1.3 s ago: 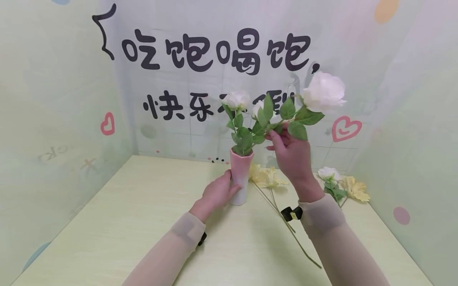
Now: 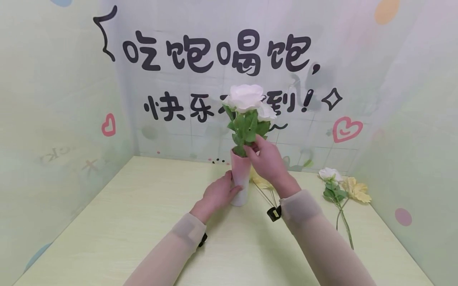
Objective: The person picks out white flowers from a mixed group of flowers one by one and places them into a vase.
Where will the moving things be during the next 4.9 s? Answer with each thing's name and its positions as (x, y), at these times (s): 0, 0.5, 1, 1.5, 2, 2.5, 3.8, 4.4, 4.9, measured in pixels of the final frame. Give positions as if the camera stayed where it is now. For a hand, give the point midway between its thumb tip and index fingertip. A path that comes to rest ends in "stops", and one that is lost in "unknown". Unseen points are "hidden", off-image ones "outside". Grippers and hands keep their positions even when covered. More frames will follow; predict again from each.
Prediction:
large white rose with leafy stem: (246, 118) (236, 139) stops
white rose with leafy stem: (334, 192) (334, 192) (334, 192) (334, 192) (334, 192) (334, 192) (334, 192) (332, 193) (321, 185)
right hand: (238, 145) (240, 151) (250, 156) (262, 169) (276, 181) (285, 186) (329, 209) (329, 209) (323, 203)

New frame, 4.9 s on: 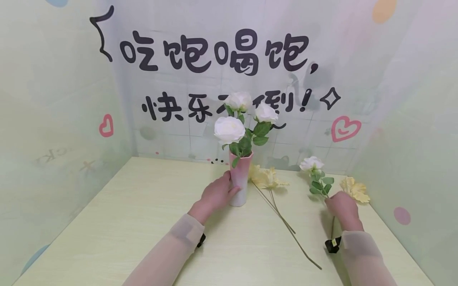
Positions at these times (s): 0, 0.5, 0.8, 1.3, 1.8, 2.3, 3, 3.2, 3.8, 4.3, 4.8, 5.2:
white rose with leafy stem: (320, 185) (316, 178) (314, 173) (315, 165) (314, 161) (313, 156) (308, 135) (306, 127) (295, 100) (299, 89) (278, 97) (256, 105)
right hand: (322, 203) (319, 196) (314, 191) (310, 182) (307, 180) (304, 177) (298, 160) (295, 154) (278, 132) (272, 120) (257, 126) (247, 140)

